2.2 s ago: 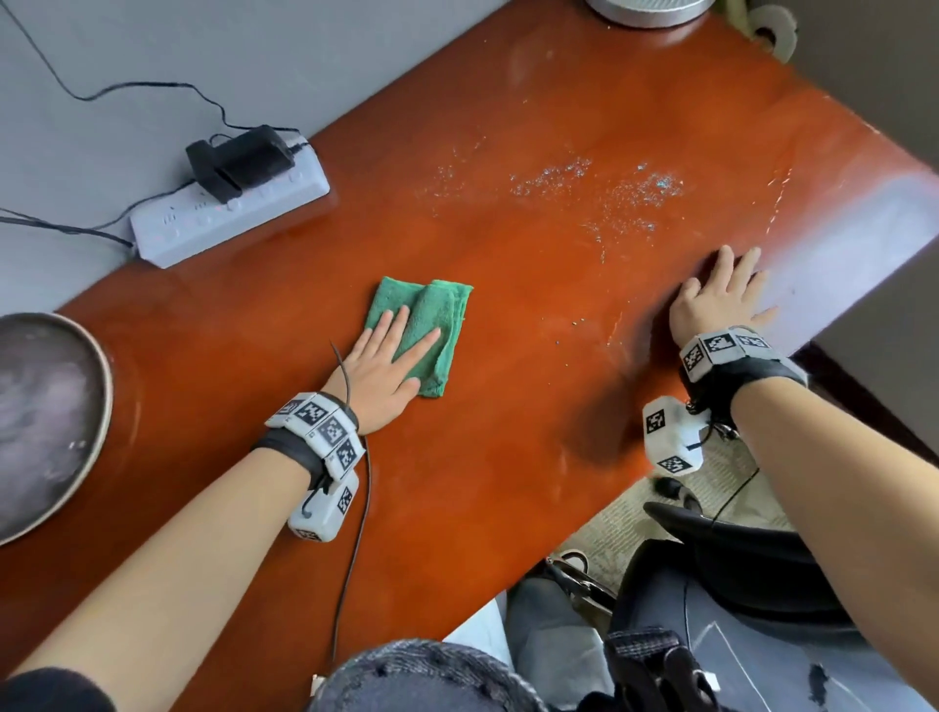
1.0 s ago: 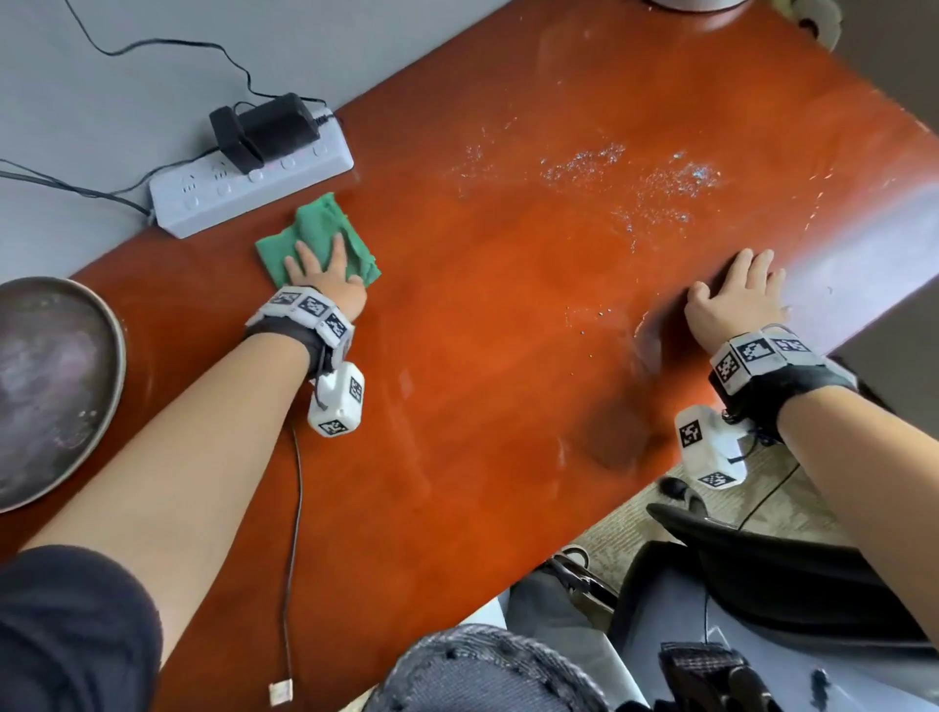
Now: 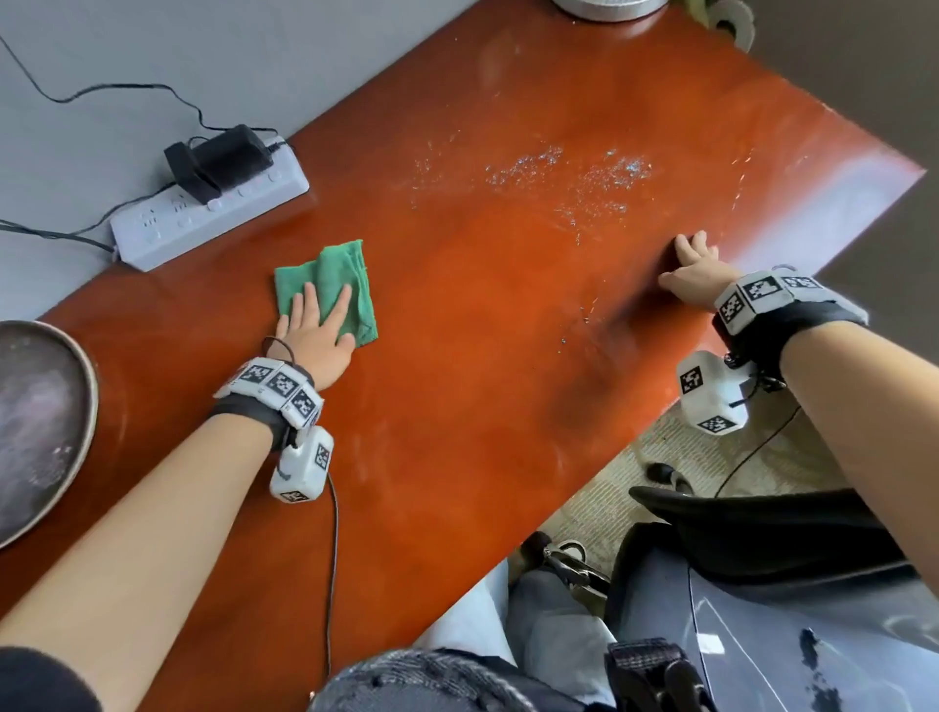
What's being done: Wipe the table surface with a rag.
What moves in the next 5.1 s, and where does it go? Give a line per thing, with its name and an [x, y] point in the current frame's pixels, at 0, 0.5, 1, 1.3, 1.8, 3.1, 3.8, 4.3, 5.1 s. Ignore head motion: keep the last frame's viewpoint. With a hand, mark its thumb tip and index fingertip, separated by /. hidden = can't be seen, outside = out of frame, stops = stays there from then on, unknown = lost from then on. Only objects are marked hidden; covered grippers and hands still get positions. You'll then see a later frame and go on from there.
green folded cloth rag: [326, 298] [501, 346] [572, 293] [569, 235] [506, 320] [589, 284] [676, 324] [574, 309] [557, 271]
left hand: [347, 331]/[346, 284] [501, 393]/[549, 354] [577, 338]/[624, 301] [578, 274]/[616, 233] [488, 362]/[532, 321] [574, 325]/[615, 291] [666, 373]/[712, 343] [558, 352]/[606, 323] [556, 312]/[593, 276]
right hand: [660, 279]/[677, 243] [644, 312]/[672, 241] [646, 316]/[672, 242] [647, 314]/[672, 241] [645, 315]/[670, 242] [756, 287]/[720, 227] [750, 284]/[719, 228] [748, 284]/[717, 229] [749, 266]/[725, 233]

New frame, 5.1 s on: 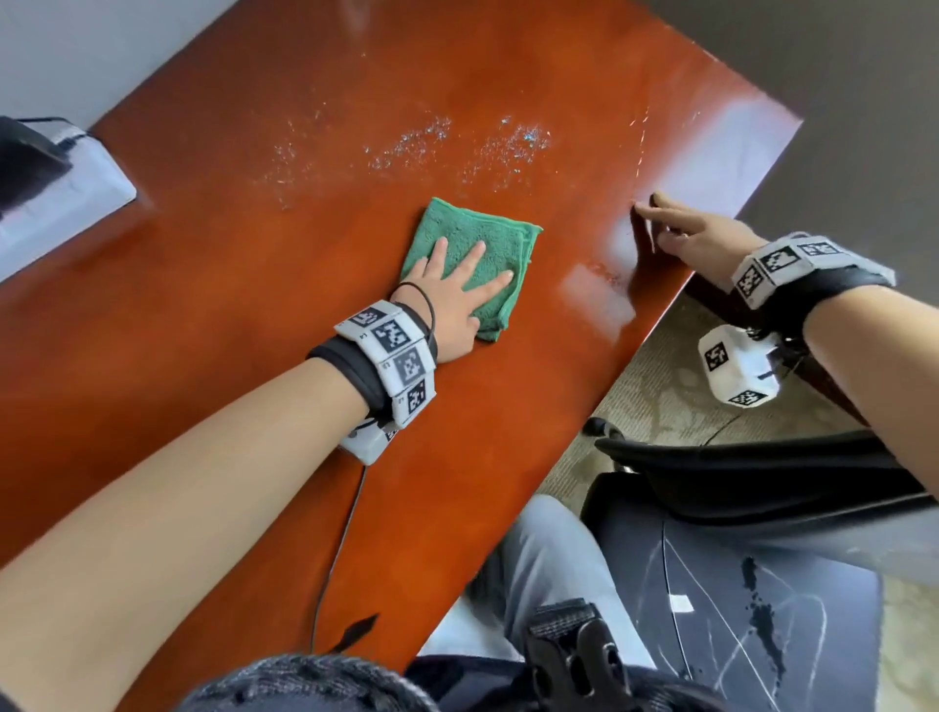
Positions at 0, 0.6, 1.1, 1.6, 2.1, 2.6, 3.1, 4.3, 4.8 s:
green folded cloth rag: [468, 267] [544, 263] [604, 256] [622, 284] [665, 193] [633, 218] [691, 213] [639, 223] [732, 111]
left hand: [473, 313]/[508, 268] [553, 308]/[585, 258] [605, 305]/[643, 264] [613, 338]/[663, 298] [670, 240]/[700, 197] [627, 267]/[666, 231] [694, 262]/[732, 224] [454, 249]/[368, 254] [455, 247]/[368, 248]
right hand: [660, 239]/[633, 204] [724, 123]/[704, 113] [717, 168]/[711, 124] [734, 165]/[712, 126] [765, 162]/[746, 118] [760, 164]/[742, 121] [780, 165]/[746, 122] [633, 257]/[583, 230] [699, 122]/[702, 82]

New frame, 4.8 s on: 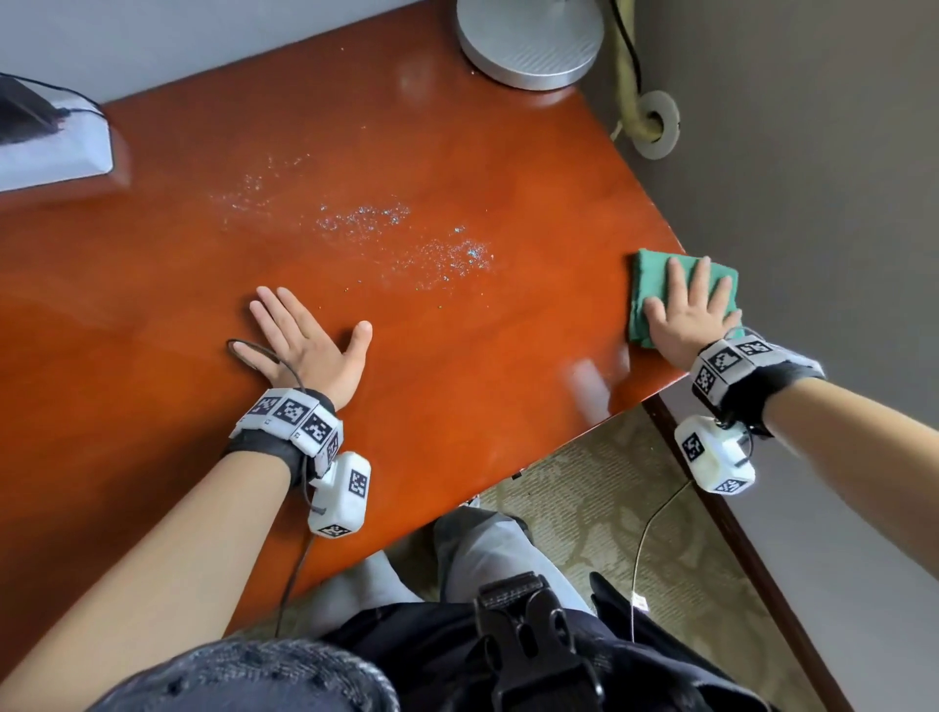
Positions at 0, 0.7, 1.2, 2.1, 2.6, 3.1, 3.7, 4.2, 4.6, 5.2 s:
green folded cloth rag: [684, 301] [656, 262] [643, 286] [623, 218] [617, 223] [567, 294] [508, 361] [475, 343] [491, 343] [348, 297]
left hand: [361, 322]/[279, 292] [361, 321]/[278, 294] [362, 318]/[277, 293] [359, 318]/[278, 291] [358, 318]/[278, 289] [363, 317]/[287, 284] [316, 337]/[243, 302] [301, 346]/[227, 306] stops
right hand: [647, 299]/[668, 263] [623, 260]/[650, 226] [604, 290]/[639, 252] [596, 231]/[612, 181] [585, 247]/[595, 192] [544, 336]/[519, 272] [493, 407]/[447, 351] [453, 388]/[421, 323] [465, 385]/[440, 322] [317, 334]/[298, 281]

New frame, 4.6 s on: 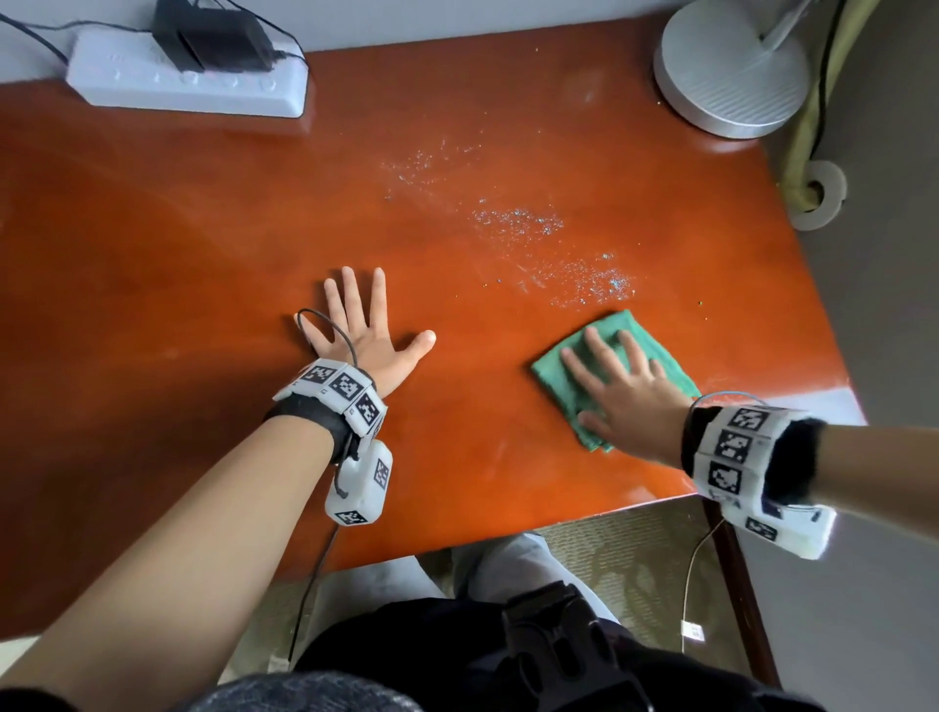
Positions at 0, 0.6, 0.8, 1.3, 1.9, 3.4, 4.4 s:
green folded cloth rag: [613, 379] [483, 293] [530, 248] [683, 234] [717, 304] [547, 342] [613, 309]
left hand: [430, 330]/[376, 269] [426, 327]/[379, 270] [428, 333]/[379, 269] [428, 334]/[380, 271] [429, 332]/[378, 269] [423, 354]/[425, 285] [423, 354]/[425, 284]
right hand: [574, 411]/[566, 342] [446, 320]/[441, 264] [491, 263]/[498, 211] [643, 238]/[665, 191] [680, 308]/[698, 264] [534, 365]/[503, 321] [581, 336]/[564, 287]

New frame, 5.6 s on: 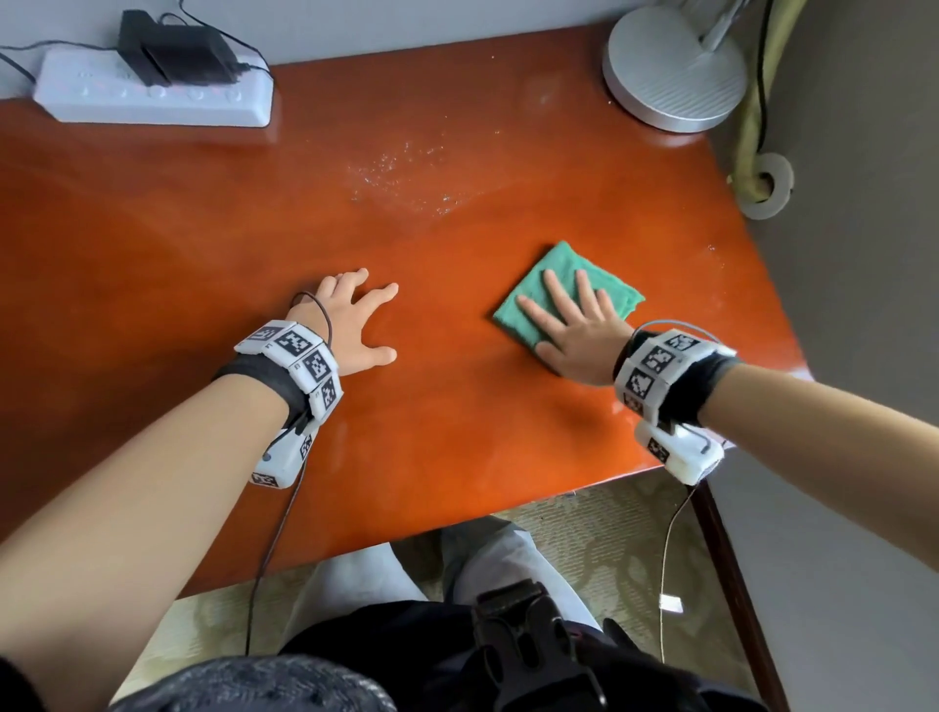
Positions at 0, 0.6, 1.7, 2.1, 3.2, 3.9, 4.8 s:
green folded cloth rag: [566, 304] [677, 327] [660, 302] [729, 259] [713, 233] [676, 313] [694, 325]
right hand: [533, 339]/[522, 293] [644, 356]/[641, 308] [621, 322]/[620, 279] [687, 263]/[714, 235] [672, 240]/[695, 211] [640, 346]/[639, 295] [650, 340]/[665, 298]

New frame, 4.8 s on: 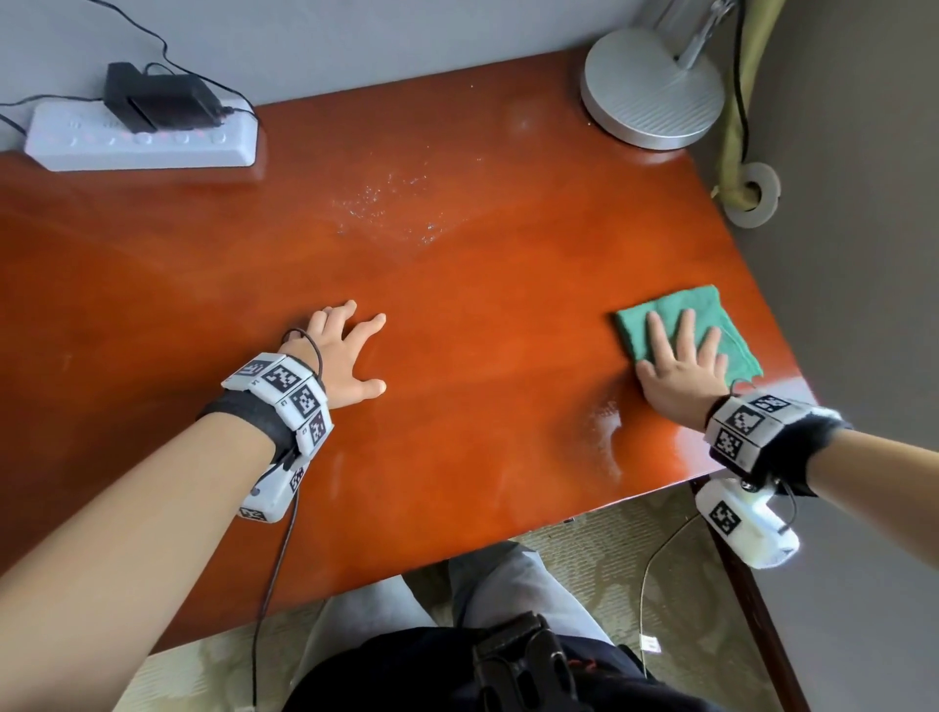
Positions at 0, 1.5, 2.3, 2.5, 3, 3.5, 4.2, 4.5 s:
green folded cloth rag: [687, 342] [499, 302] [341, 279] [312, 260] [362, 150] [337, 190] [165, 218] [206, 211]
left hand: [382, 379]/[379, 311] [382, 377]/[380, 310] [249, 266]/[207, 216] [234, 257]/[190, 218] [248, 263]/[199, 224] [248, 263]/[189, 222] [210, 286]/[119, 257] [211, 286]/[117, 255]
right hand: [643, 359]/[656, 315] [495, 340]/[456, 317] [335, 323]/[299, 294] [304, 300]/[271, 272] [334, 182]/[331, 145] [326, 229]/[298, 197] [172, 238]/[113, 211] [202, 236]/[159, 198]

